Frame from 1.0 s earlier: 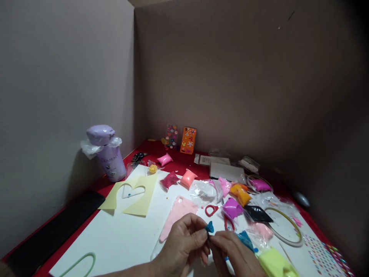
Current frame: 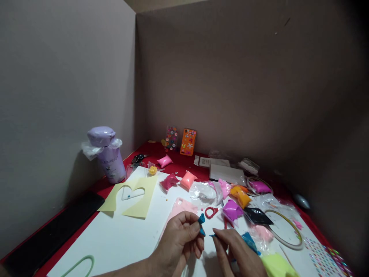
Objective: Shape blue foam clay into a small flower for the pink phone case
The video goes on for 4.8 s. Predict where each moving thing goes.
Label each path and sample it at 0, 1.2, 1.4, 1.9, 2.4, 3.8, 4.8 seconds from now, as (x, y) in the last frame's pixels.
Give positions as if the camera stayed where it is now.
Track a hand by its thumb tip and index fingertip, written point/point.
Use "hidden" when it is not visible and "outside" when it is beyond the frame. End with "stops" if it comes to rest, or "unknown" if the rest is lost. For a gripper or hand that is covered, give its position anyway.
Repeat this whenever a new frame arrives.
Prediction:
blue clay flower: (202, 221) (209, 231) (209, 229) (207, 225) (207, 227) (208, 228) (207, 226)
small blue clay piece: (213, 235) (211, 243) (213, 244) (217, 245) (222, 246) hidden hidden
left hand: (204, 222)/(199, 225) (214, 233)/(206, 234) (212, 232)/(205, 234) (208, 225)/(204, 231) (208, 225)/(204, 232) (210, 227)/(207, 234) (207, 225)/(204, 233)
right hand: (220, 244)/(214, 234) (215, 249)/(214, 251) (216, 247)/(216, 246) (222, 248)/(221, 258) (221, 247)/(221, 252) (221, 246)/(212, 238) (223, 245)/(214, 237)

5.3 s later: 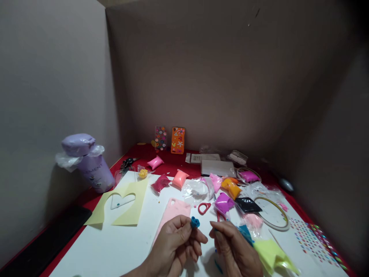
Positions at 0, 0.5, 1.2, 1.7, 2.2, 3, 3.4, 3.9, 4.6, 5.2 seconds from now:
blue clay flower: (195, 222) (198, 227) (197, 228) (198, 229) (199, 226) (199, 237) (200, 238) hidden hidden hidden
small blue clay piece: hidden hidden hidden hidden hidden (216, 226) (212, 231) (203, 235) (203, 235) (204, 240)
left hand: (195, 221)/(193, 230) (200, 226)/(194, 229) (199, 229)/(195, 231) (200, 228)/(196, 230) (197, 226)/(198, 228) (197, 229)/(203, 232) (201, 229)/(207, 233) (205, 236)/(206, 245) (204, 236)/(205, 248) (204, 244)/(207, 249)
right hand: (219, 238)/(212, 228) (219, 236)/(218, 243) (220, 235)/(213, 234) (215, 239)/(210, 232) (222, 234)/(218, 228) (220, 232)/(218, 228) (218, 237)/(216, 233) (218, 243)/(211, 233) (216, 242)/(207, 236) (214, 244)/(205, 239)

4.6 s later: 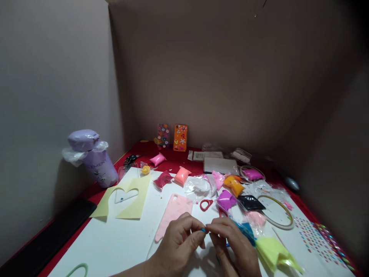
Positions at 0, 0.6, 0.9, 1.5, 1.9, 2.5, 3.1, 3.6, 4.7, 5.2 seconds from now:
left hand: (205, 231)/(207, 243) (205, 239)/(208, 244) (206, 232)/(205, 246) (203, 229)/(203, 248) (203, 231)/(203, 245) (201, 227)/(201, 242) (202, 227)/(201, 244) (204, 231)/(205, 231) (204, 229)/(204, 222) (204, 227)/(203, 233)
right hand: (217, 238)/(208, 231) (215, 240)/(206, 234) (216, 238)/(208, 234) (215, 239)/(207, 235) (214, 235)/(208, 237) (214, 236)/(207, 236) (215, 235)/(207, 227) (212, 238)/(207, 242) (209, 239)/(211, 251) (209, 239)/(205, 244)

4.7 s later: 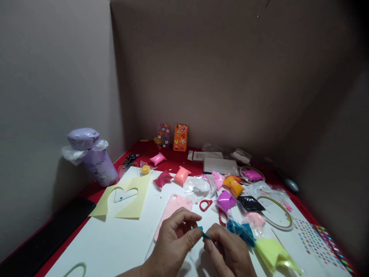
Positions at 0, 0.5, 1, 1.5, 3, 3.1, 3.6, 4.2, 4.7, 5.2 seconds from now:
blue clay flower: hidden hidden hidden hidden hidden hidden hidden (197, 232) (198, 233) (198, 219)
small blue clay piece: (204, 233) (205, 233) (204, 235) (202, 239) (202, 231) (202, 232) (204, 231) (209, 227) stops
pink phone case: (175, 207) (175, 207) (175, 207) (175, 207) (175, 207) (175, 207) (175, 207) (174, 200) (164, 205) (164, 205)
left hand: (203, 230)/(203, 223) (203, 228)/(202, 234) (205, 230)/(202, 233) (202, 229)/(200, 235) (204, 231)/(200, 237) (203, 232)/(200, 239) (202, 231)/(199, 236) (176, 232)/(187, 228) (194, 230)/(195, 237) (200, 222)/(199, 230)
right hand: (208, 239)/(210, 251) (208, 239)/(205, 245) (207, 240)/(207, 249) (206, 241)/(206, 249) (207, 240)/(205, 249) (208, 238)/(207, 249) (208, 236)/(206, 247) (212, 232)/(211, 240) (213, 232)/(211, 241) (215, 235)/(213, 241)

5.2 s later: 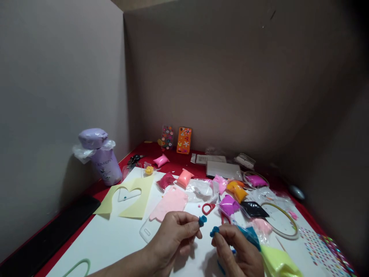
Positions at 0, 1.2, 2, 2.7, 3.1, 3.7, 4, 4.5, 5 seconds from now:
blue clay flower: (202, 221) (208, 230) (205, 226) (206, 229) (206, 230) (207, 232) (207, 231) (203, 228) (201, 224)
left hand: (204, 224)/(202, 232) (209, 230)/(211, 244) (208, 232)/(206, 249) (208, 237)/(208, 246) (208, 235)/(209, 241) (208, 237)/(206, 236) (208, 235)/(205, 235) (206, 233)/(202, 236) (204, 229)/(198, 231)
right hand: (219, 237)/(217, 244) (214, 240)/(212, 247) (215, 246)/(211, 242) (218, 247)/(210, 238) (218, 247)/(211, 237) unknown

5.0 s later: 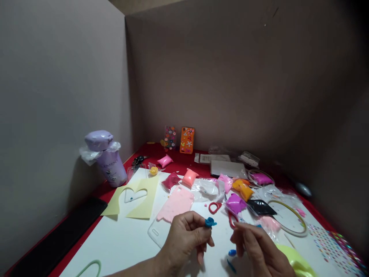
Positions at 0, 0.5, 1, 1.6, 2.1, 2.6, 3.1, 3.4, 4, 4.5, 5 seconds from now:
blue clay flower: (210, 222) (213, 230) (212, 228) (206, 218) (205, 221) (205, 221) (211, 226) (214, 230) stops
small blue clay piece: (232, 253) (231, 254) (228, 246) (225, 235) hidden hidden hidden hidden hidden (233, 254) (225, 257)
left hand: (213, 227)/(207, 229) (217, 235)/(213, 240) (214, 234)/(211, 238) (209, 221)/(212, 228) (210, 223)/(216, 228) (210, 224)/(216, 231) (213, 228)/(217, 236) (218, 235)/(220, 237) (219, 238)/(215, 237) (218, 238)/(211, 235) (217, 238)/(212, 235)

